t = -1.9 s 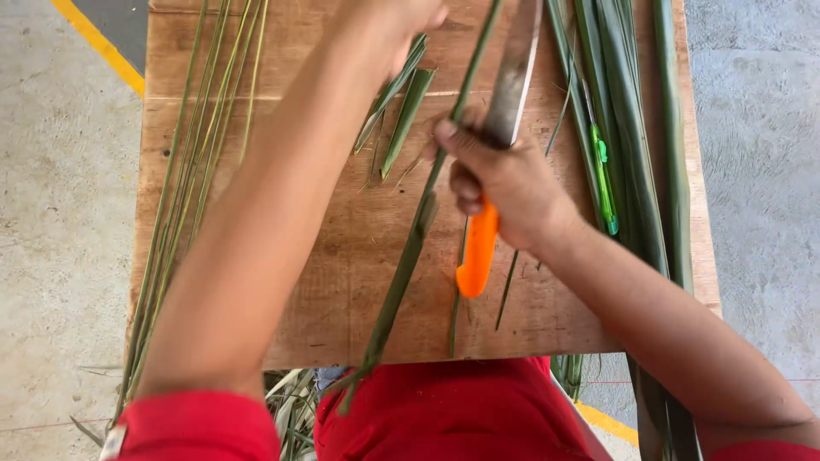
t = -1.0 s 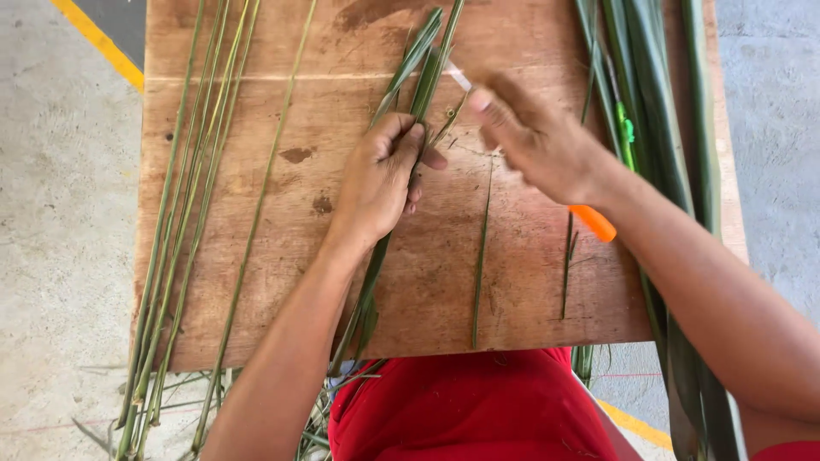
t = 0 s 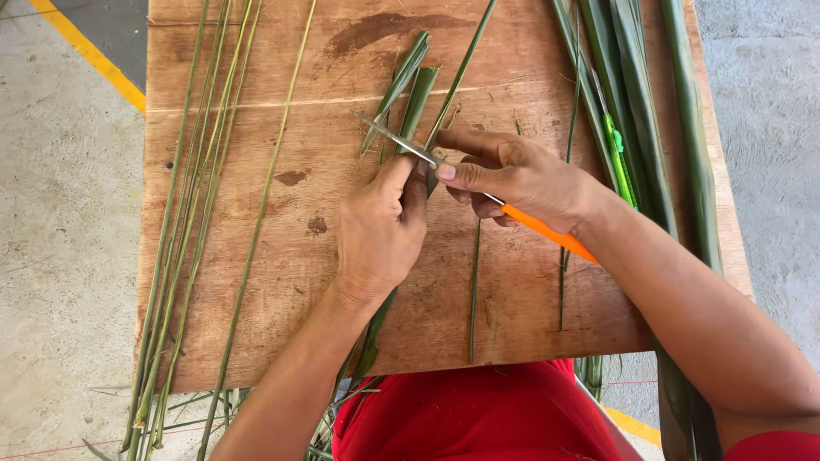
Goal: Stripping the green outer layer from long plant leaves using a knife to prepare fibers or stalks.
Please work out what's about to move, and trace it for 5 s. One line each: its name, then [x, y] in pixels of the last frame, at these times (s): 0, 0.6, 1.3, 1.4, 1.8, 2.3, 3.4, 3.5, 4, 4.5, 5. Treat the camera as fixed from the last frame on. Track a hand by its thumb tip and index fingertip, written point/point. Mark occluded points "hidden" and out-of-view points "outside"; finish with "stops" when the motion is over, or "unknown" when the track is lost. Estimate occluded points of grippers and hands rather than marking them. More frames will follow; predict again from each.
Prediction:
knife with orange handle: [479, 191] [467, 175] [484, 137] [496, 122] [516, 109] [493, 145] [526, 88] [526, 94] [491, 145] [528, 57] [496, 115]
long green palm leaf: [420, 173] [423, 173] [423, 180] [425, 179] [428, 178] [434, 164] [418, 204] [415, 210] [426, 160] [417, 174] [432, 128]
thin green leaf strip: hidden hidden hidden hidden [481, 117] [461, 172] [444, 200] [446, 213] [419, 247] [402, 217] [418, 232]
left hand: [420, 173]/[423, 167] [419, 183]/[420, 167] [430, 186]/[422, 168] [431, 189]/[425, 170] [434, 195]/[427, 185] [441, 161]/[448, 138] [415, 216]/[431, 201] [414, 224]/[428, 212] [433, 151]/[451, 133] [418, 166]/[442, 161] [439, 117]/[454, 104]
right hand: [442, 174]/[425, 148] [442, 191]/[438, 135] [457, 162]/[457, 132] [467, 136]/[468, 99] [486, 95]/[485, 47] [469, 146]/[454, 102] [492, 59]/[485, 13] [491, 64]/[483, 15] [451, 145]/[448, 86] [485, 26]/[511, 41] [460, 104]/[459, 65]

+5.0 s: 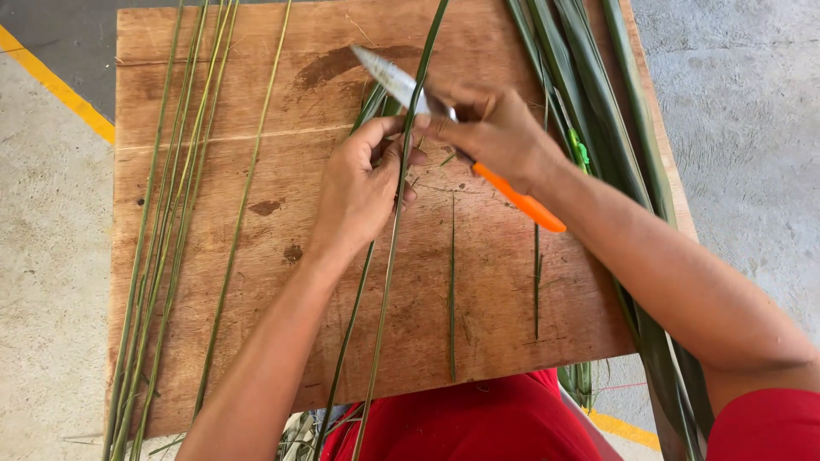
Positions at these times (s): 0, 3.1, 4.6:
knife with orange handle: [459, 138] outside [579, 17]
long green palm leaf: [397, 154] [267, 189] [391, 252]
thin green leaf strip: [391, 256] [323, 169] [349, 252]
left hand: [403, 143]/[417, 130] [265, 200]/[268, 199] [387, 270]/[403, 263]
right hand: [422, 130]/[419, 92] outside outside

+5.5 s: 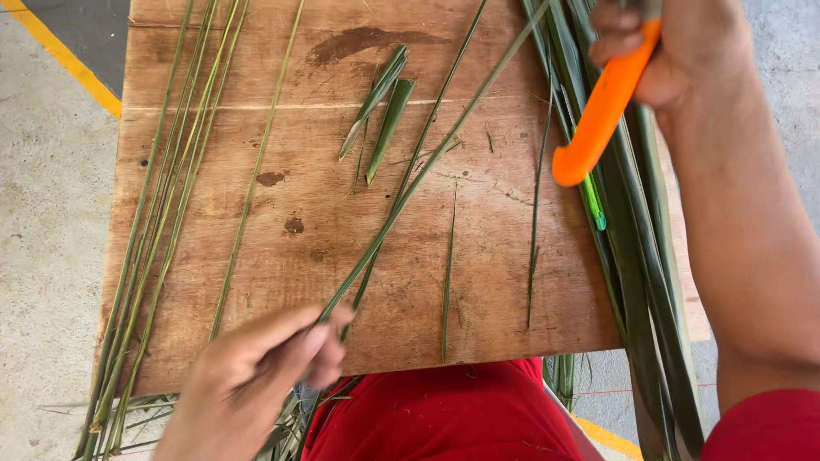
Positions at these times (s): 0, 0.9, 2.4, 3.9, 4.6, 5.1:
knife with orange handle: [644, 26] [481, 141] [450, 160] [469, 153] [460, 159] [467, 155]
long green palm leaf: [384, 230] [405, 144] [410, 169] [418, 174] [419, 176] [426, 175]
left hand: [324, 344]/[345, 323] [420, 145]/[425, 134] [417, 160]/[417, 146] [428, 184]/[424, 167] [427, 185]/[426, 170] [434, 191]/[430, 173]
right hand: outside [451, 119]/[460, 80] [423, 172]/[427, 148] [457, 157]/[449, 131] [431, 162]/[443, 130] [439, 171]/[433, 134]

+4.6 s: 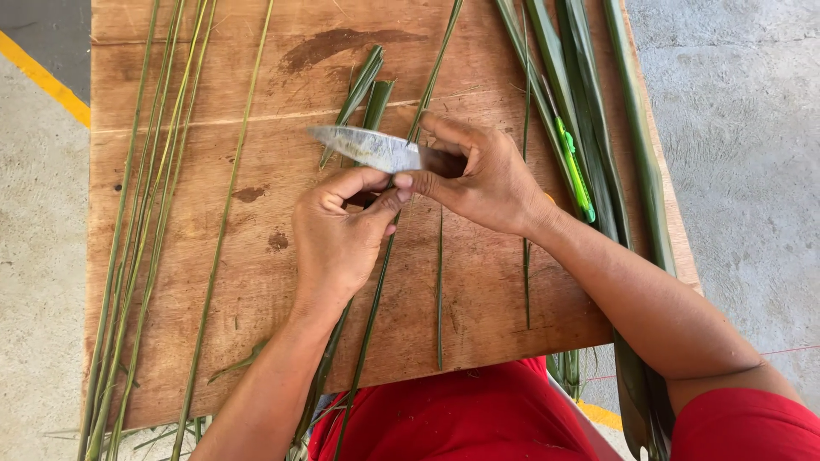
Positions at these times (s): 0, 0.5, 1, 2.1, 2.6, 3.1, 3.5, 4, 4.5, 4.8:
knife with orange handle: [438, 163] [445, 159] [478, 119] [453, 132] [449, 133] [452, 123] [460, 137] [482, 119] [472, 138] [482, 132]
long green palm leaf: [396, 183] [404, 182] [406, 192] [414, 153] [405, 157] [415, 153] [416, 155] [415, 162] [419, 163] [422, 164]
left hand: [406, 192]/[403, 176] [413, 198]/[408, 178] [415, 205]/[408, 179] [407, 163]/[420, 162] [398, 160]/[411, 158] [410, 164]/[418, 160] [416, 163]/[430, 164] [408, 165]/[428, 172] [408, 166]/[426, 186] [411, 172]/[426, 191]
right hand: [408, 168]/[419, 131] [415, 179]/[408, 137] [448, 131]/[447, 105] [429, 157]/[415, 97] [423, 156]/[414, 94] [428, 146]/[420, 101] [438, 156]/[428, 102] [462, 137]/[458, 109] [440, 167]/[441, 99] [452, 160]/[445, 82]

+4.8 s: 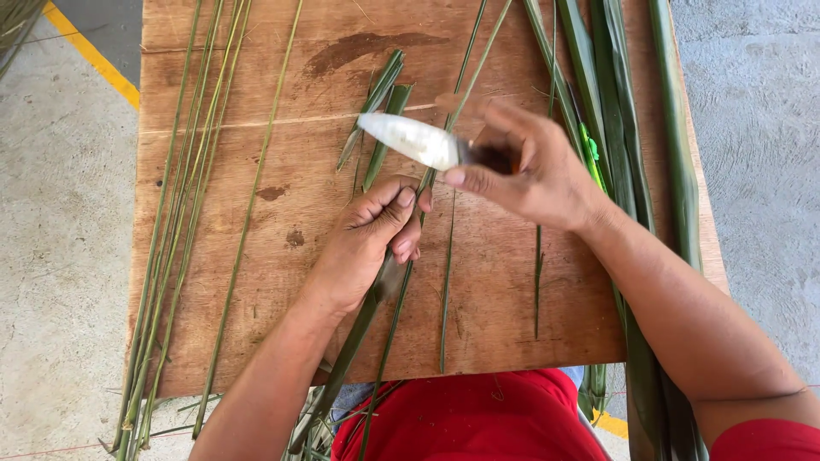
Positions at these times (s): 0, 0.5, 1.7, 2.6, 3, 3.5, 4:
knife with orange handle: [479, 158] [457, 183] [480, 126] [467, 118] [490, 95] [485, 95] [431, 171]
long green palm leaf: [420, 188] [421, 207] [420, 183] [416, 195] [410, 198] [393, 217] [389, 187]
left hand: [409, 196]/[426, 213] [416, 197]/[429, 211] [413, 201]/[419, 219] [410, 202]/[416, 220] [403, 209]/[408, 228] [377, 235]/[401, 246] [386, 183]/[405, 174]
right hand: [447, 186]/[444, 108] [428, 209]/[424, 170] [455, 160]/[451, 112] [444, 142]/[441, 97] [460, 97]/[450, 60] [451, 83]/[442, 49] [408, 191]/[397, 137]

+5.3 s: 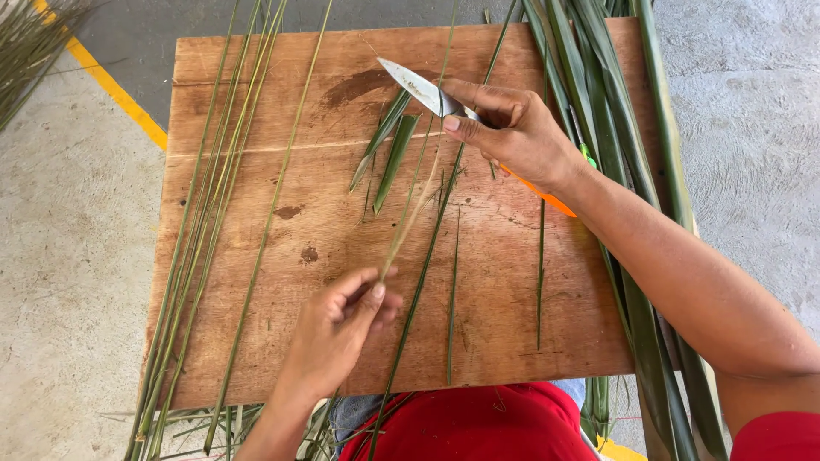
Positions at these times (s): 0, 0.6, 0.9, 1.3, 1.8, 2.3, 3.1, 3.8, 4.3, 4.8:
knife with orange handle: [474, 125] [467, 150] [462, 149] [494, 103] [460, 169] [482, 139] [475, 163] [493, 156] [484, 175] [480, 151]
long green palm leaf: [395, 246] [419, 171] [419, 185] [420, 211] [418, 201] [419, 219] [415, 235] [414, 248] [437, 171] [432, 188]
left hand: [380, 289]/[395, 272] [421, 174]/[426, 159] [417, 190]/[421, 172] [416, 225]/[420, 207] [416, 216]/[419, 195] [416, 234]/[418, 212] [412, 253]/[415, 227] [406, 276]/[407, 253] [434, 181]/[441, 165] [434, 202]/[439, 180]
right hand: [444, 129]/[442, 91] [440, 167]/[433, 124] [434, 168]/[432, 129] [467, 102]/[463, 66] [432, 193]/[420, 137] [456, 158]/[448, 111] [446, 184]/[434, 154] [468, 152]/[451, 121] [462, 186]/[444, 145] [457, 168]/[447, 123]

